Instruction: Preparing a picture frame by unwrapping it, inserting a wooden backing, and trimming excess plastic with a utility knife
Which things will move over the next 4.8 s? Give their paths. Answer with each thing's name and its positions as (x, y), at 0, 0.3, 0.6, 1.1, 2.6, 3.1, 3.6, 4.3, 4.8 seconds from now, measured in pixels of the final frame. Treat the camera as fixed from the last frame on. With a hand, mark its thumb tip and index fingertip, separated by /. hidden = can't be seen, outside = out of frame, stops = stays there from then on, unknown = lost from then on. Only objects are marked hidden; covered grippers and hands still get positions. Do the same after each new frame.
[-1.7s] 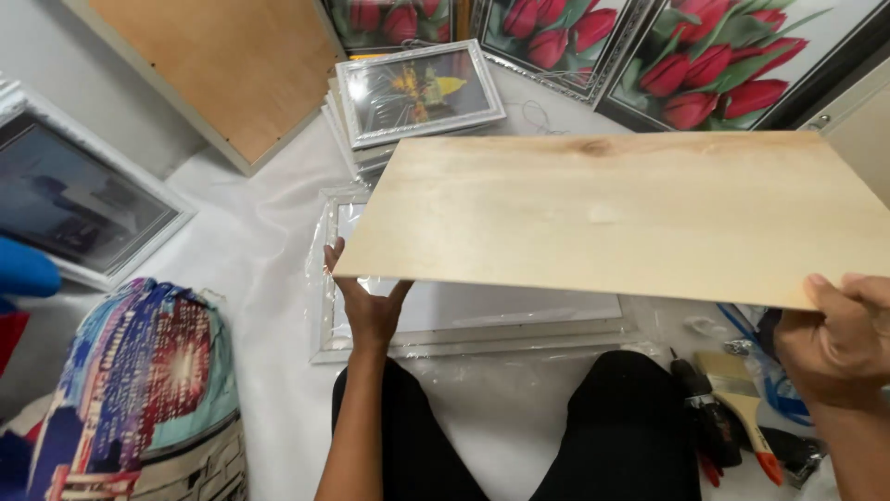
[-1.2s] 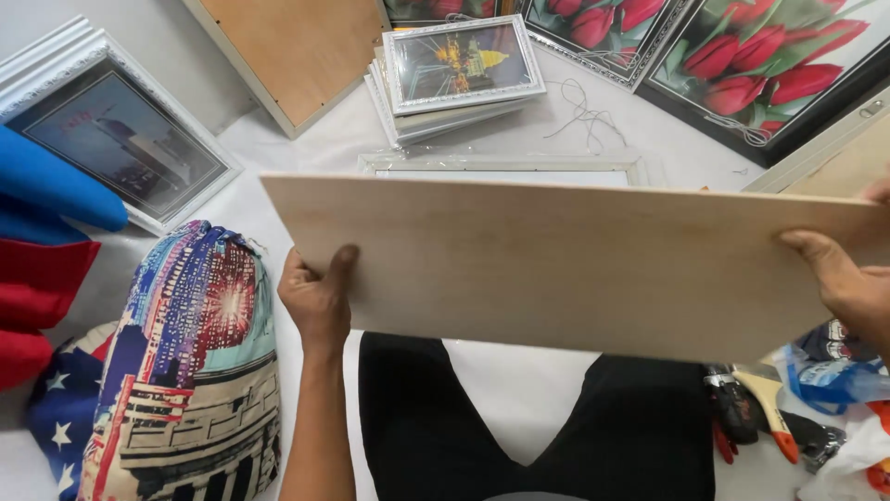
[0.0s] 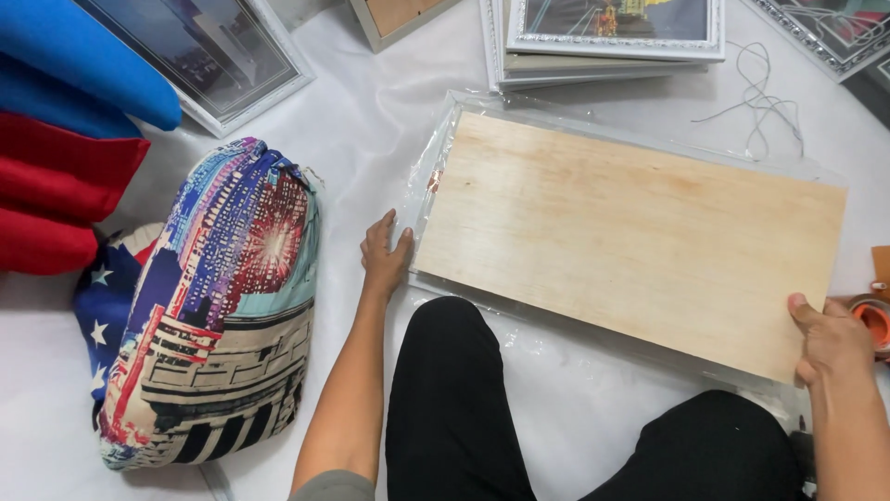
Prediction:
light plywood backing board: (629, 237) (622, 236) (623, 232) (632, 231) (592, 218) (586, 219) (579, 212) stops
left hand: (410, 232)/(395, 213) (412, 230)/(402, 217) (416, 237)/(407, 222) (437, 244)/(411, 219) (596, 265)/(576, 192) (579, 282)/(566, 212) (584, 276)/(558, 208) (582, 279)/(567, 216) (590, 280)/(581, 224)
right hand: (804, 296)/(804, 300) (791, 291)/(810, 295) (790, 288)/(798, 292) (795, 290)/(820, 298) (664, 287)/(709, 229) (707, 330)/(711, 272) (782, 396)/(774, 376) outside outside

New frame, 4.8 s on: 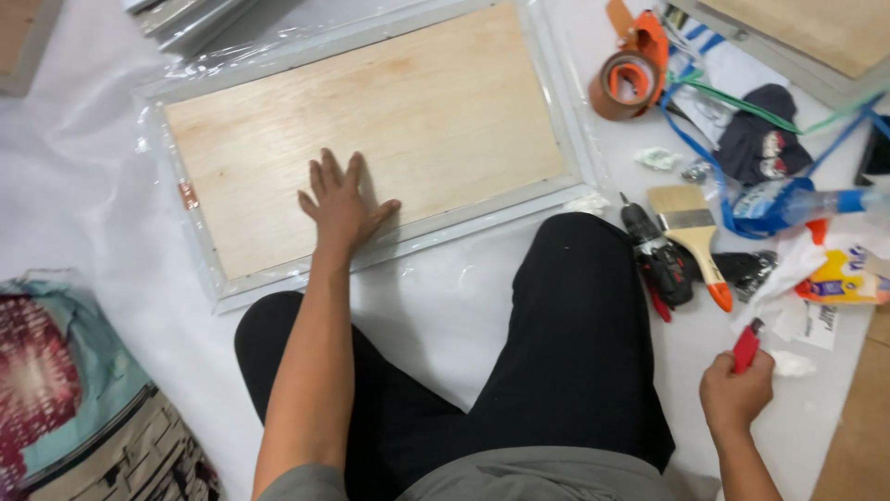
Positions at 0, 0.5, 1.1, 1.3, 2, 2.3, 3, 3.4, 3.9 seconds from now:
red utility knife: (743, 359) (489, 231) (455, 219) (456, 218) (459, 216) (460, 211) (363, 240) stops
left hand: (400, 205)/(357, 156) (409, 216)/(361, 156) (409, 222)/(390, 169) (414, 245)/(388, 168) (416, 252)/(388, 166) (401, 248)/(348, 154) (323, 276)/(247, 206) (332, 265)/(246, 201) (325, 264)/(236, 200)
right hand: (731, 356)/(748, 350) (482, 237)/(484, 220) (442, 220)/(447, 215) (442, 219)/(448, 214) (441, 215)/(447, 215) (442, 211)/(449, 215) (342, 244)/(349, 238) (342, 241)/(349, 235) (339, 236)/(351, 234)

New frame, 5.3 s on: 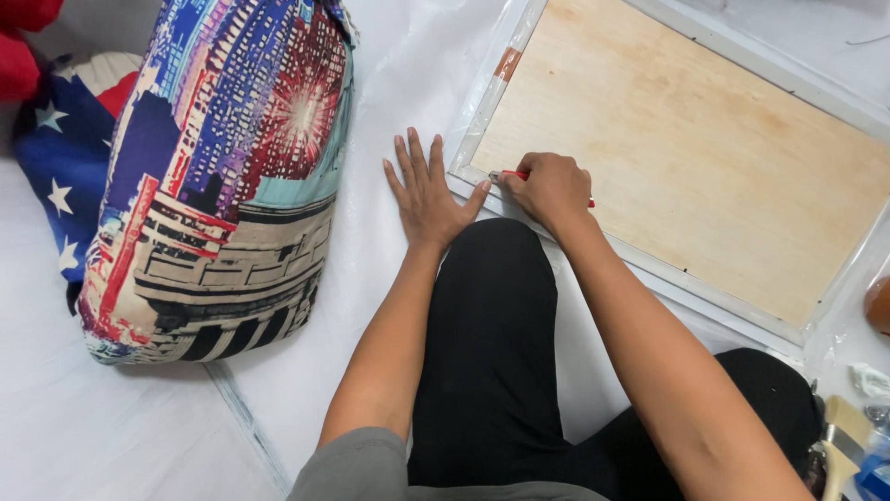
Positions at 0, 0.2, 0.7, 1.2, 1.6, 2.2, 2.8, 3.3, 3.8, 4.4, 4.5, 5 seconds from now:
red utility knife: (540, 188) (535, 183) (534, 146) (520, 144) (522, 151) (552, 122) (580, 33) (579, 39) (574, 41) (613, 55) (616, 54) (614, 5)
left hand: (488, 183)/(436, 137) (484, 177)/(437, 141) (478, 119)/(445, 140) (473, 112)/(444, 138) (475, 112)/(445, 137) outside/(489, 7) (537, 14)/outside (531, 20)/outside (532, 22)/outside (545, 30)/outside (568, 40)/outside (566, 54)/outside
right hand: (508, 177)/(521, 179) (506, 171)/(521, 178) (511, 137)/(516, 157) (500, 128)/(511, 142) (504, 137)/(515, 163) (531, 102)/(547, 134) (556, 3)/(566, 28) (549, 7)/(562, 27) (551, 13)/(565, 28) (592, 25)/(615, 25) (596, 39)/(622, 15) outside

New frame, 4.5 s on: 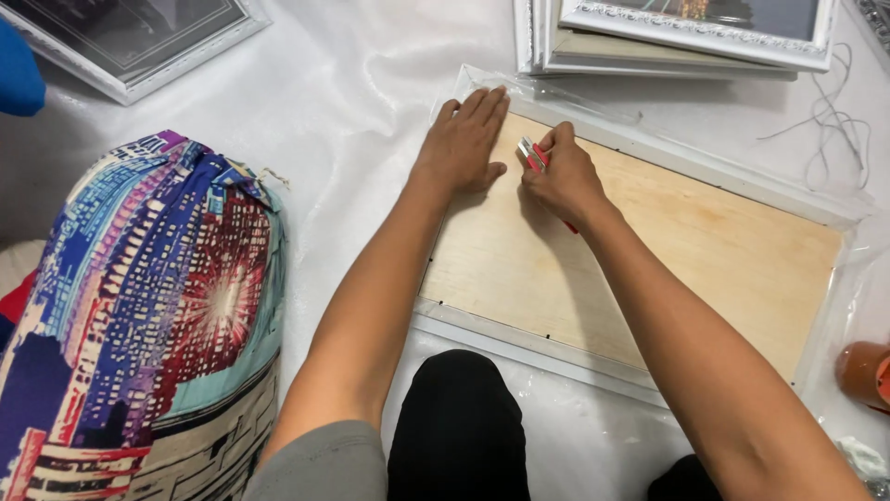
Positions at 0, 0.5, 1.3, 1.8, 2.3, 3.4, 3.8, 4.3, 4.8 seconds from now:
red utility knife: (548, 182) (540, 135) (539, 159) (647, 231) (635, 184) (728, 277) (751, 235) (736, 247) (806, 322)
left hand: (501, 166)/(502, 94) (501, 176)/(502, 86) (500, 178)/(502, 84) (615, 229)/(631, 143) (621, 221)/(616, 135) (689, 273)/(735, 187) (711, 270)/(729, 183) (712, 271)/(728, 181) (767, 303)/(815, 246)
right hand: (527, 171)/(548, 147) (524, 128)/(527, 121) (534, 157)/(533, 122) (637, 223)/(639, 201) (633, 178)/(623, 166) (725, 275)/(718, 252) (752, 232)/(736, 217) (725, 256)/(726, 223) (798, 326)/(797, 297)

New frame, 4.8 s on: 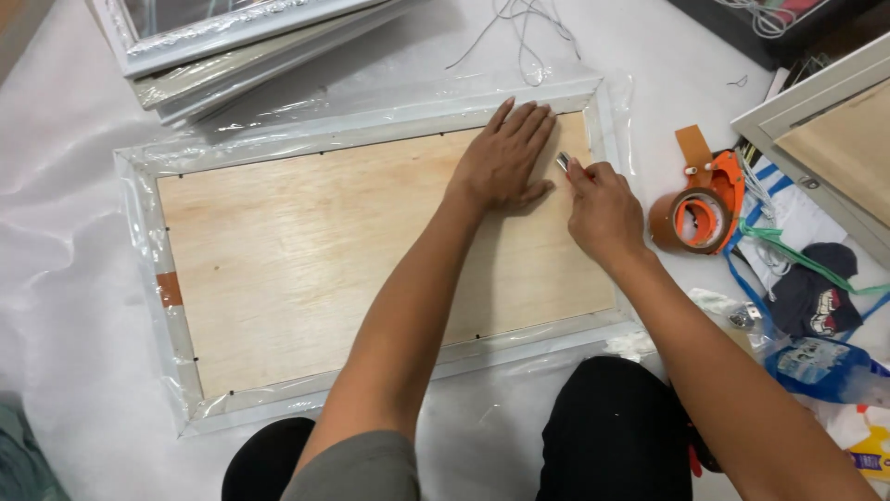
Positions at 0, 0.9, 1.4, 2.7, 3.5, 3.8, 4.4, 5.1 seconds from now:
red utility knife: (583, 186) (578, 147) (583, 154) (579, 189) (635, 319) (626, 312) (613, 306) (628, 313)
left hand: (542, 191)/(545, 117) (555, 188)/(543, 107) (554, 184)/(549, 116) (550, 192)/(572, 132) (580, 221)/(601, 132) (607, 258)/(574, 151) (604, 257)/(569, 153) (581, 318)/(544, 224)
right hand: (577, 195)/(566, 168) (570, 139)/(565, 137) (586, 154)/(575, 140) (579, 190)/(573, 170) (625, 319)/(622, 293) (619, 312)/(617, 288) (604, 308)/(600, 286) (612, 312)/(614, 301)

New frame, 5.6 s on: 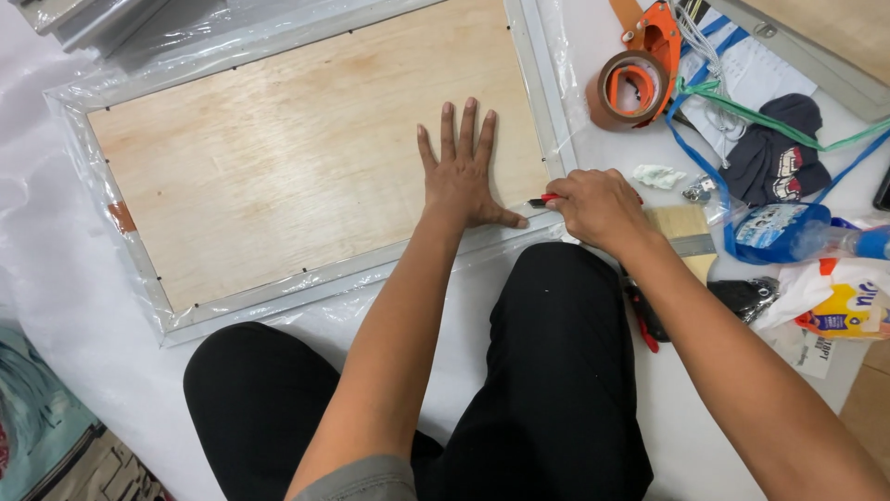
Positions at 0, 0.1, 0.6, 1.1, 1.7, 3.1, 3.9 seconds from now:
red utility knife: (578, 199) (575, 199) (585, 190) (470, 225) (505, 296) (499, 263) (639, 285)
left hand: (525, 222)/(490, 112) (523, 223)/(489, 112) (519, 233)/(480, 125) (471, 337)/(452, 263) (466, 302)/(466, 272) (437, 298)/(422, 261) (447, 272)/(432, 242)
right hand: (552, 199)/(550, 193) (550, 200)/(548, 194) (554, 191)/(554, 191) (429, 231)/(439, 219) (499, 297)/(500, 251) (479, 272)/(494, 267) (624, 274)/(626, 275)

